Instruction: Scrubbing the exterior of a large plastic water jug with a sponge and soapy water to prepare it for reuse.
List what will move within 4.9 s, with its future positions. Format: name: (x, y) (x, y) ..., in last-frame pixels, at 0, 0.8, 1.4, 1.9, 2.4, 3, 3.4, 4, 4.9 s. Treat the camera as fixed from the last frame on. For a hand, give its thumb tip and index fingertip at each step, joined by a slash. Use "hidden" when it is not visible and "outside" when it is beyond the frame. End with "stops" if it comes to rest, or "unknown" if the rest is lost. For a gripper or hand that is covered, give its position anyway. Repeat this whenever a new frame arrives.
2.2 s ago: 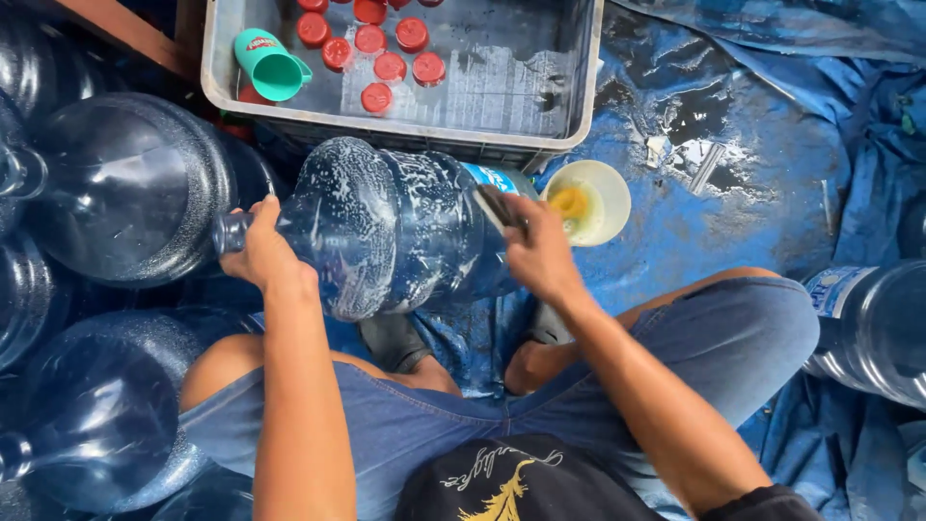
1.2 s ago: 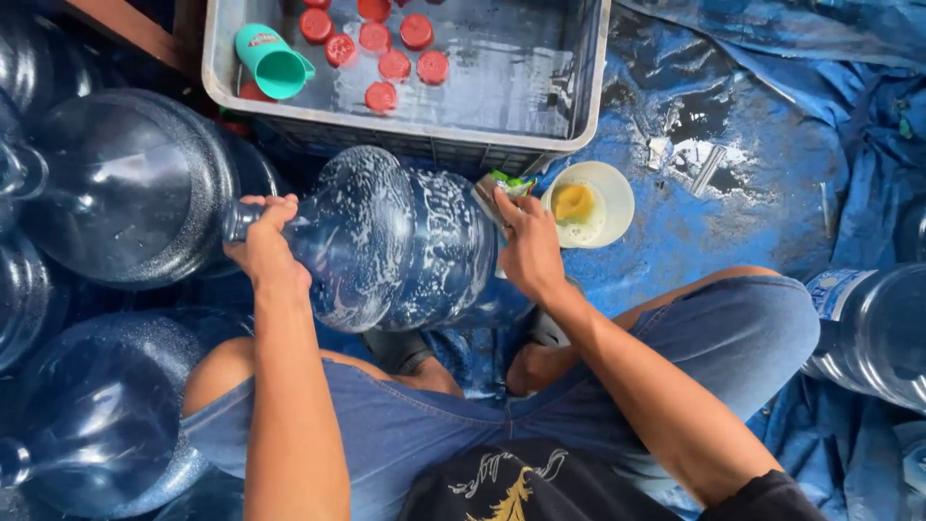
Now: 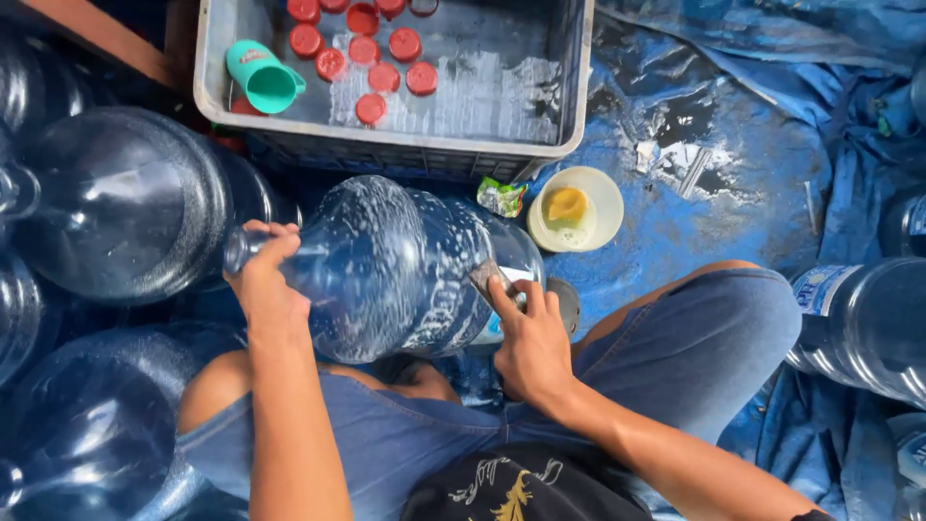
large clear blue water jug: (399, 269) (381, 264) (384, 271) (379, 269) (386, 274) (386, 278) (385, 283) (401, 268) (396, 275)
dark flat scrubbing sponge: (488, 279) (472, 252) (461, 277) (445, 257) (454, 219) (455, 252) (460, 253) (468, 242) (452, 277)
left hand: (300, 238)/(266, 232) (273, 212)/(239, 216) (286, 226)/(249, 229) (296, 222)/(265, 220) (313, 224)/(282, 220) (311, 227)/(283, 221) (323, 235)/(292, 224) (330, 256)/(295, 227) (306, 231)/(272, 236)
right hand: (504, 333)/(490, 279) (487, 297)/(473, 245) (457, 323)/(464, 271) (472, 299)/(442, 254) (476, 278)/(459, 212) (468, 310)/(454, 252) (472, 301)/(460, 248) (480, 295)/(471, 240) (469, 324)/(446, 277)

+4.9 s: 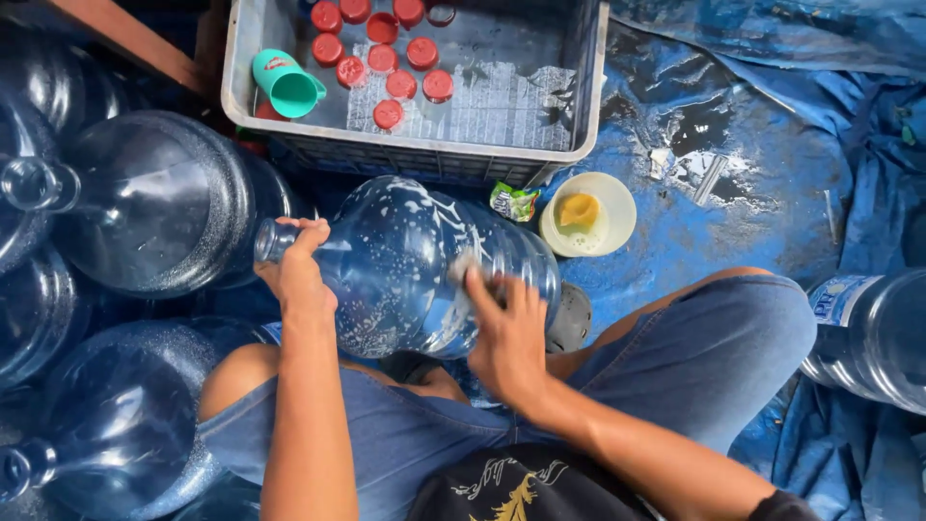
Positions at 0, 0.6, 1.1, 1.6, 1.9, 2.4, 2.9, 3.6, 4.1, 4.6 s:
large clear blue water jug: (414, 269) (425, 265) (425, 276) (418, 271) (424, 271) stops
dark flat scrubbing sponge: (469, 272) (500, 216) (500, 226) (500, 238) (474, 228) (478, 219) (502, 231) (498, 281) (493, 290) (590, 217)
left hand: (330, 223)/(297, 226) (352, 244)/(319, 230) (357, 250)/(326, 224) (337, 223)/(311, 223) (341, 220)/(312, 223) (352, 231)/(320, 226) (356, 241)/(322, 229) (369, 257)/(336, 238) (362, 227)/(334, 221) (352, 227)/(324, 218)
right hand: (484, 318)/(463, 271) (506, 272)/(495, 222) (513, 266)/(506, 218) (504, 285)/(499, 233) (468, 270)/(479, 222) (479, 255)/(484, 212) (511, 274)/(510, 223) (493, 328)/(494, 274) (492, 339)/(494, 281) (586, 226)/(608, 210)

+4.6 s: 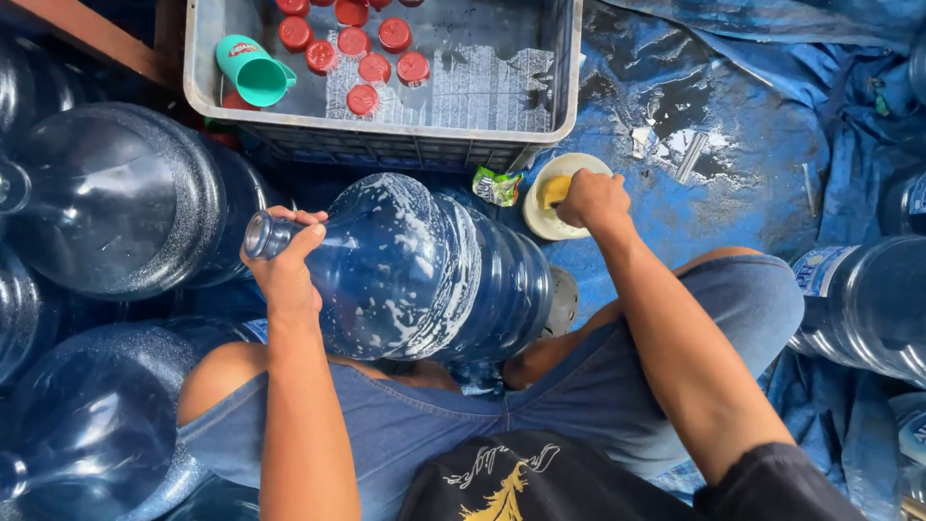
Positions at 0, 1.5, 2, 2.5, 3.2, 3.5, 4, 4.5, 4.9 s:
large clear blue water jug: (409, 269) (406, 258) (404, 247) (404, 255) (412, 274) (407, 270) (406, 264) (408, 270) (409, 258)
dark flat scrubbing sponge: (567, 203) (478, 289) (464, 300) (476, 290) (515, 248) (490, 239) (494, 228) (473, 215) (477, 235)
left hand: (327, 228)/(296, 220) (297, 223)/(267, 235) (285, 219)/(252, 247) (293, 236)/(269, 240) (356, 268)/(323, 245) (310, 208)/(291, 213) (342, 250)/(306, 225) (339, 224)/(305, 221) (344, 252)/(303, 231)
right hand: (565, 212)/(584, 194) (469, 330)/(480, 278) (449, 334)/(463, 294) (466, 328)/(477, 283) (519, 282)/(522, 242) (489, 276)/(493, 235) (499, 266)/(502, 221) (479, 249)/(484, 209) (473, 280)/(482, 224)

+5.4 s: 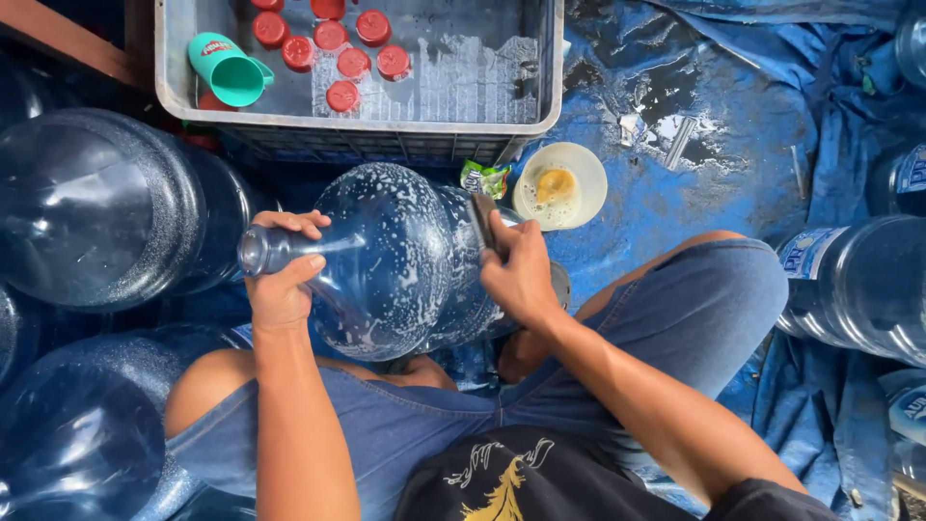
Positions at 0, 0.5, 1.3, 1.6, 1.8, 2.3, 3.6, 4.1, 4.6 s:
large clear blue water jug: (396, 262) (394, 259) (395, 242) (391, 238) (390, 240) (389, 241) (408, 261) (395, 257) (397, 254)
dark flat scrubbing sponge: (483, 220) (474, 223) (456, 221) (461, 230) (482, 235) (452, 274) (462, 181) (494, 214) (503, 254)
left hand: (330, 260)/(294, 236) (299, 215)/(264, 208) (312, 238)/(268, 220) (314, 240)/(271, 221) (306, 237)/(262, 220) (307, 239)/(263, 223) (334, 259)/(298, 237) (320, 256)/(279, 233) (319, 255)/(282, 228)
right hand: (487, 257)/(493, 211) (475, 263)/(480, 215) (455, 273)/(464, 215) (456, 281)/(469, 226) (473, 278)/(485, 228) (438, 317)/(452, 268) (469, 201)/(459, 195) (512, 253)/(504, 209) (510, 294)/(505, 253)

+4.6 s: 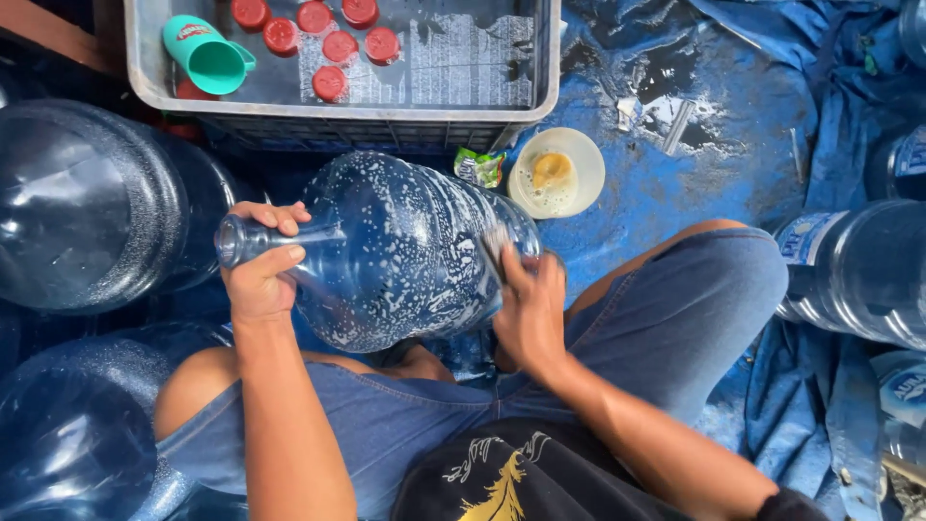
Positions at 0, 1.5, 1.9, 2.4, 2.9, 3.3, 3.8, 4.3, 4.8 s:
large clear blue water jug: (391, 252) (380, 257) (388, 258) (368, 258) (378, 246) (379, 247) (376, 245) (375, 255) (377, 254)
dark flat scrubbing sponge: (499, 249) (489, 239) (514, 180) (533, 181) (507, 217) (509, 215) (515, 220) (479, 202) (497, 243)
left hand: (310, 254)/(270, 227) (298, 241)/(255, 222) (303, 247)/(258, 224) (230, 238)/(194, 245) (260, 240)/(221, 234) (266, 244)/(229, 234) (253, 239)/(223, 228) (268, 220)/(229, 225) (265, 216)/(231, 221)
right hand: (506, 290)/(501, 248) (506, 289)/(493, 231) (526, 201)/(520, 177) (541, 189)/(547, 189) (510, 259)/(511, 215) (510, 255)/(511, 211) (513, 259)/(517, 215) (490, 231)/(476, 193) (501, 284)/(501, 238)

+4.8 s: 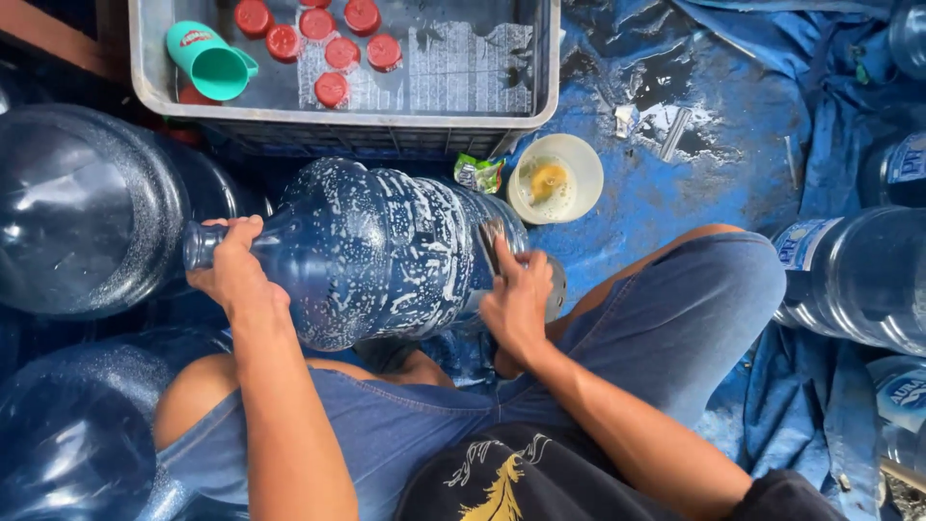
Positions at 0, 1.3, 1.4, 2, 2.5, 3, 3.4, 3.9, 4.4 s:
large clear blue water jug: (370, 255) (360, 234) (353, 239) (346, 243) (348, 245) (350, 244) (354, 245) (359, 247) (360, 251)
dark flat scrubbing sponge: (492, 243) (484, 197) (481, 216) (471, 218) (479, 215) (462, 198) (457, 180) (488, 203) (493, 205)
left hand: (257, 216)/(223, 221) (269, 223)/(196, 186) (230, 210)/(183, 201) (206, 223)/(171, 227) (212, 226)/(177, 229) (215, 226)/(190, 224) (222, 222)/(189, 223) (218, 225)/(186, 223) (240, 231)/(205, 215)
right hand: (496, 284)/(496, 238) (496, 239)/(484, 189) (486, 258)/(481, 211) (489, 260)/(476, 210) (491, 255)/(485, 208) (470, 230)/(464, 198) (477, 215)/(460, 174) (502, 240)/(496, 195) (508, 238)/(495, 198)

